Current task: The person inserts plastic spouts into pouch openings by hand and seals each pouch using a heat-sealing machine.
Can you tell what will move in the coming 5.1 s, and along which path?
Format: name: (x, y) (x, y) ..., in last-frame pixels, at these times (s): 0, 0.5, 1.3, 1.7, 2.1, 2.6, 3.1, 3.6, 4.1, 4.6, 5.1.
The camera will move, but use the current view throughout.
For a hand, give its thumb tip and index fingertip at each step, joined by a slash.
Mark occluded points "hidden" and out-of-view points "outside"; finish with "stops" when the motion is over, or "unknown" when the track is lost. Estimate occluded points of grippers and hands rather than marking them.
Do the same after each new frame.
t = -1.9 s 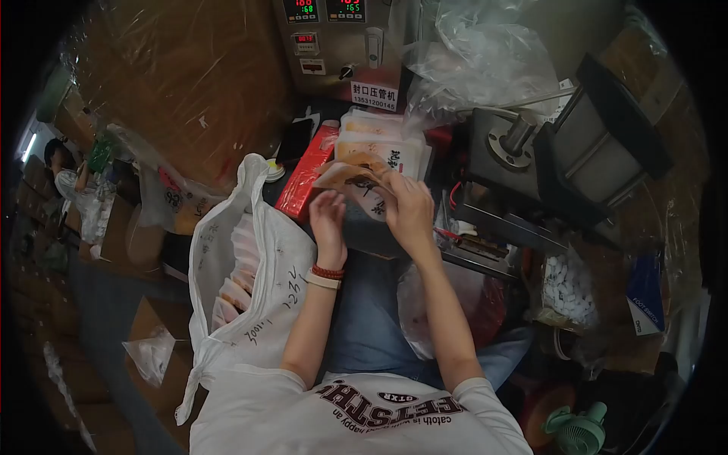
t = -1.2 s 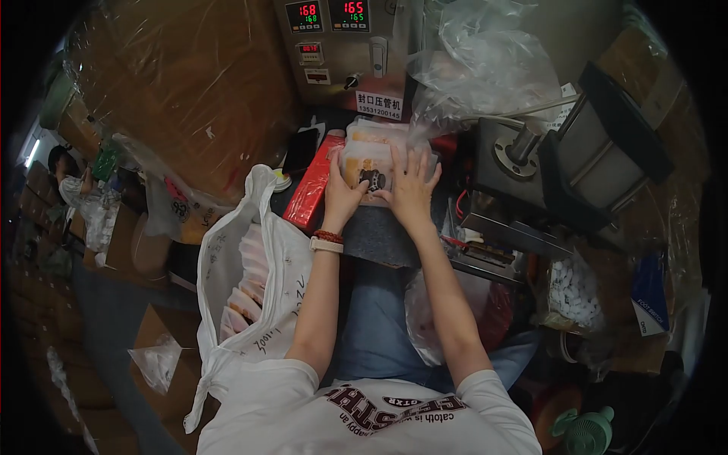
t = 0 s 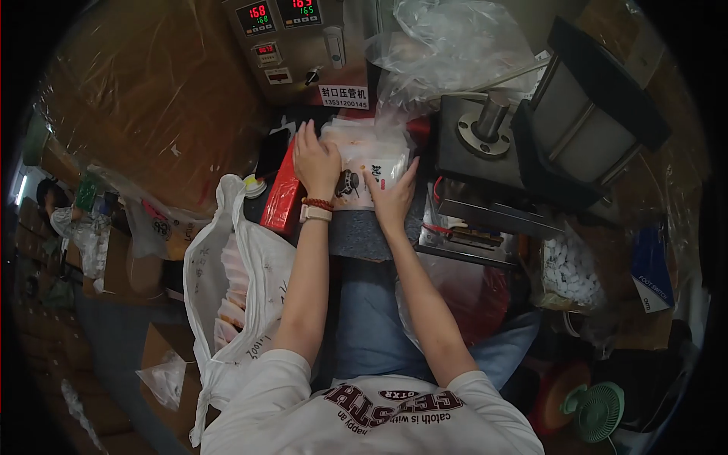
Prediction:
stack of printed pouches: (364, 168) (360, 185) (376, 199) stops
printed pouch: hidden (361, 203) (374, 264) (452, 294) (476, 308) (489, 277) (490, 274) hidden hidden hidden hidden
printed pouch: hidden hidden hidden (380, 215) (380, 215) (380, 215) (407, 262) (487, 309) (492, 284) (493, 280) hidden
printed pouch: hidden hidden hidden hidden hidden hidden hidden (380, 222) (380, 222) (407, 274) (473, 311)
white plastic spout: hidden hidden (567, 263) (469, 301) (474, 262) hidden hidden hidden hidden hidden hidden
white plastic spout: hidden hidden hidden hidden hidden hidden (499, 280) (483, 263) hidden hidden hidden
white plastic spout: hidden hidden hidden hidden hidden hidden hidden hidden (554, 259) (510, 289) (480, 262)
left hand: (330, 134)/(311, 123) (375, 169)/(367, 148) (374, 276)/(388, 255) (417, 308)/(445, 288) (465, 288)/(463, 294) (472, 249)/(470, 252) (386, 279)/(402, 260) (470, 289)/(469, 289) (470, 249)/(470, 249) (384, 286)/(403, 265) (469, 296)/(467, 293)
right hand: (367, 173)/(418, 158) (455, 303)/(448, 299) (561, 265)/(566, 254) (479, 317)/(477, 302) (524, 286)/(536, 263) (545, 256)/(547, 245) (496, 287)/(504, 275) (505, 283)/(517, 260) (549, 257)/(551, 248) (512, 297)/(519, 283) (508, 283)/(521, 261)

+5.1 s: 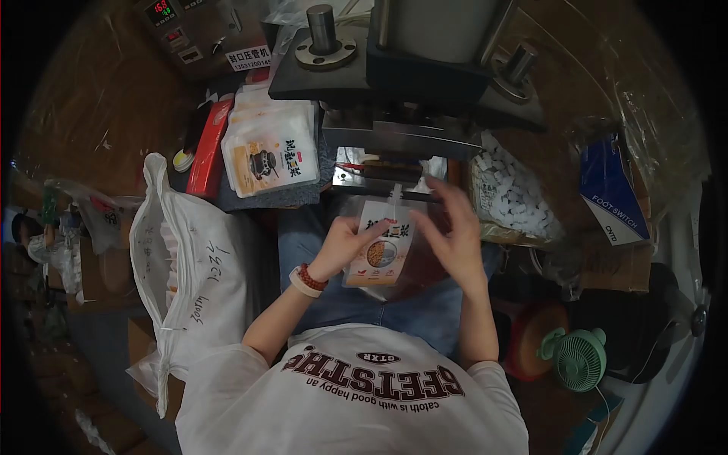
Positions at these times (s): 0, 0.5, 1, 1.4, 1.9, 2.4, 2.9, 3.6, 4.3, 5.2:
printed pouch: (381, 245) (388, 209) (389, 208) hidden hidden hidden hidden hidden hidden hidden
printed pouch: (273, 162) (273, 162) (310, 208) (380, 254) (392, 212) (392, 206) hidden hidden hidden hidden
printed pouch: hidden hidden (273, 162) (273, 162) (273, 162) (286, 190) (345, 239) (390, 212) (389, 210) hidden
printed pouch: hidden hidden hidden hidden hidden hidden (272, 163) (272, 163) (321, 224) (387, 208)
white plastic spout: hidden (501, 194) (381, 216) (394, 203) hidden hidden hidden hidden hidden hidden
white plastic spout: hidden hidden hidden hidden hidden (495, 192) (371, 229) (383, 199) (395, 168) hidden
left hand: (387, 232)/(388, 229) (378, 186)/(378, 185) (307, 227)/(322, 207) (377, 229)/(382, 228) (385, 177)/(392, 179) (306, 213)/(303, 180) (336, 245)/(353, 227) (386, 180)/(392, 186) (332, 236)/(348, 214) (369, 186)/(358, 174)
right hand: (418, 211)/(429, 184) (493, 193)/(502, 183) (387, 225)/(389, 205) (408, 212)/(415, 191) (488, 201)/(495, 193) (488, 189)/(494, 179) (386, 251)/(375, 231) (481, 188)/(485, 176) (383, 240)/(379, 220) (489, 190)/(496, 186)

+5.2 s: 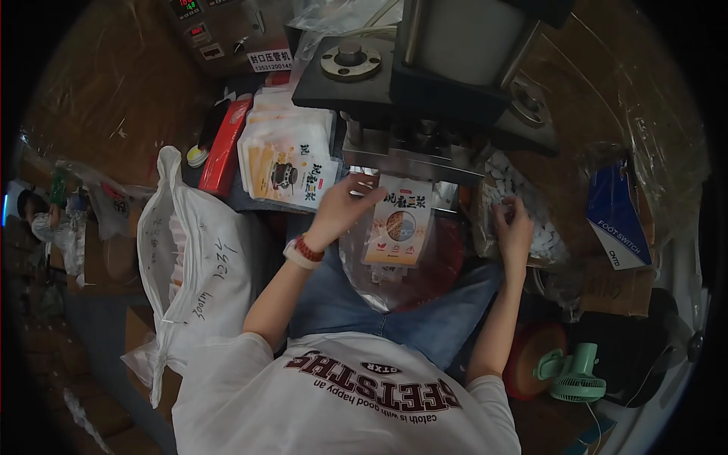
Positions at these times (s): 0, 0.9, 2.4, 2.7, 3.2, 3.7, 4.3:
printed pouch: (295, 177) (390, 261) hidden hidden hidden hidden hidden
printed pouch: hidden (289, 169) (388, 252) (400, 225) (399, 220) (399, 220) hidden
printed pouch: hidden hidden (293, 174) (293, 174) (301, 184) (332, 237) (401, 224)
white plastic spout: (507, 206) (409, 216) hidden hidden hidden hidden hidden
white plastic spout: hidden hidden (410, 217) (407, 173) hidden hidden hidden
white plastic spout: hidden hidden hidden hidden (503, 210) (379, 240) hidden
left hand: (381, 197)/(371, 184) (390, 256)/(392, 252) (382, 250)/(382, 247) (399, 195)/(404, 201) (318, 217)/(318, 186) (336, 251)/(358, 233) (403, 193)/(408, 198)
right hand: (498, 209)/(505, 205) (412, 238)/(419, 213) (420, 238)/(420, 209) (502, 231)/(511, 226) (496, 215)/(503, 204) (387, 260)/(381, 239) (507, 219)/(513, 215)

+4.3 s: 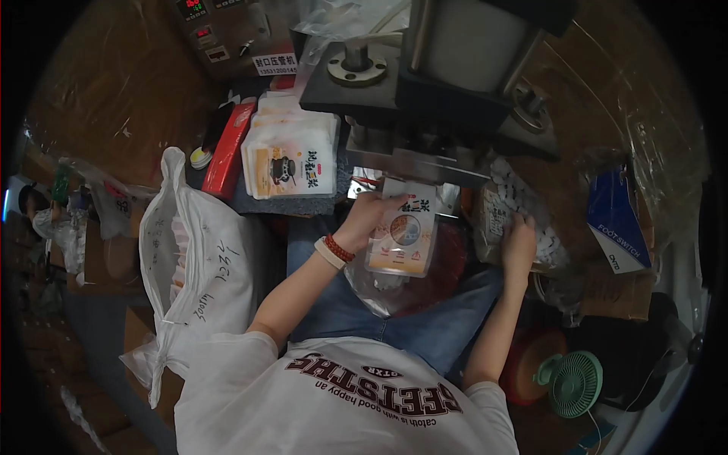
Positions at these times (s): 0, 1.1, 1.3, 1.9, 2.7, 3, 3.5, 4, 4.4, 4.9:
printed pouch: (293, 171) (357, 267) (387, 277) (405, 229) (406, 226) (406, 226) hidden hidden hidden hidden
printed pouch: hidden (292, 169) (292, 169) (292, 169) (303, 199) (337, 227) (390, 253) (402, 225) (405, 224) hidden
printed pouch: hidden hidden hidden hidden hidden (297, 168) (297, 168) (297, 168) (310, 205) (393, 254)
white plastic spout: hidden (369, 265) (402, 236) (414, 178) (412, 185) (411, 187) hidden hidden hidden hidden
white plastic spout: hidden hidden hidden hidden (532, 263) (402, 248) (406, 212) hidden hidden hidden
white plastic spout: hidden hidden hidden hidden hidden hidden hidden (505, 211) (421, 238) (413, 230)
left hand: (406, 197)/(410, 203) (366, 262)/(374, 248) (393, 261)/(393, 258) (400, 199)/(406, 206) (302, 222)/(314, 202) (325, 247)/(341, 227) (388, 249)/(389, 244) (392, 203)/(384, 196) (307, 230)/(317, 214) (379, 259)/(386, 246)
right hand: (508, 224)/(514, 220) (397, 269)/(390, 242) (498, 212)/(505, 197) (499, 202)/(505, 189) (527, 286)/(532, 250) (399, 262)/(406, 235) (438, 242)/(446, 214) (498, 212)/(502, 207) (418, 251)/(427, 233) (416, 249)/(423, 223)

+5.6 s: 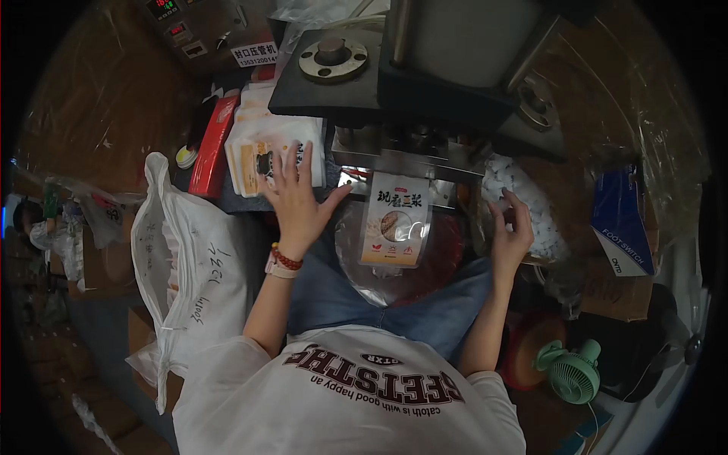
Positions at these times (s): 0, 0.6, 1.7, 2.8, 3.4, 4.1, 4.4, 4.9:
printed pouch: (280, 163) (342, 250) (396, 219) hidden hidden hidden hidden hidden
printed pouch: hidden (285, 170) (298, 208) (397, 224) (397, 228) hidden hidden hidden
printed pouch: hidden hidden (281, 164) (281, 164) (323, 224) (398, 226) stops
printed pouch: hidden hidden hidden hidden (281, 165) (281, 165) (281, 165) (319, 224)
white plastic spout: (402, 214) (399, 196) hidden hidden hidden hidden hidden hidden
white plastic spout: (502, 199) (389, 261) hidden hidden hidden hidden hidden hidden
left hand: (346, 190)/(321, 163) (338, 258)/(361, 241) (294, 228)/(307, 209) (391, 198)/(393, 200) (315, 237)/(332, 215) (398, 193)/(403, 200) (352, 184)/(336, 162) (312, 236)/(325, 216)
right hand: (491, 209)/(500, 194) (384, 269)/(391, 238) (461, 221)/(472, 205) (491, 209)/(498, 198) (388, 247)/(399, 231) (500, 200)/(504, 191) (490, 209)/(493, 195) (386, 250)/(394, 229)

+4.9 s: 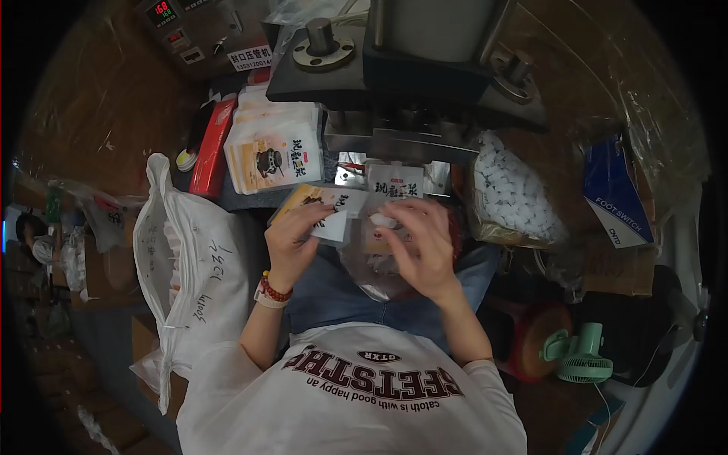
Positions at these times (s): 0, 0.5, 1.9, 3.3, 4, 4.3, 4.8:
printed pouch: (317, 212) (379, 231) (393, 208) hidden hidden hidden hidden
printed pouch: (279, 160) (279, 160) (318, 209) (386, 216) hidden hidden hidden
printed pouch: hidden hidden (278, 159) (296, 197) (388, 226) (391, 211) (391, 203)
printed pouch: hidden hidden hidden (277, 159) (277, 159) (277, 159) (290, 195)
white plastic spout: (383, 221) (419, 230) hidden hidden hidden hidden hidden
white plastic spout: hidden hidden hidden (425, 219) (397, 172) hidden hidden
left hand: (311, 226)/(323, 205) (359, 242)/(379, 222) (314, 226)/(329, 205) (302, 219)/(307, 202) (386, 204)/(393, 207) (385, 180)/(392, 187) (291, 218)/(302, 194)
right hand: (383, 232)/(389, 208) (419, 239)/(435, 210) (396, 229)/(404, 216) (416, 230)/(429, 208) (470, 197)/(481, 175) (483, 188)/(489, 171) (474, 196)/(491, 187)

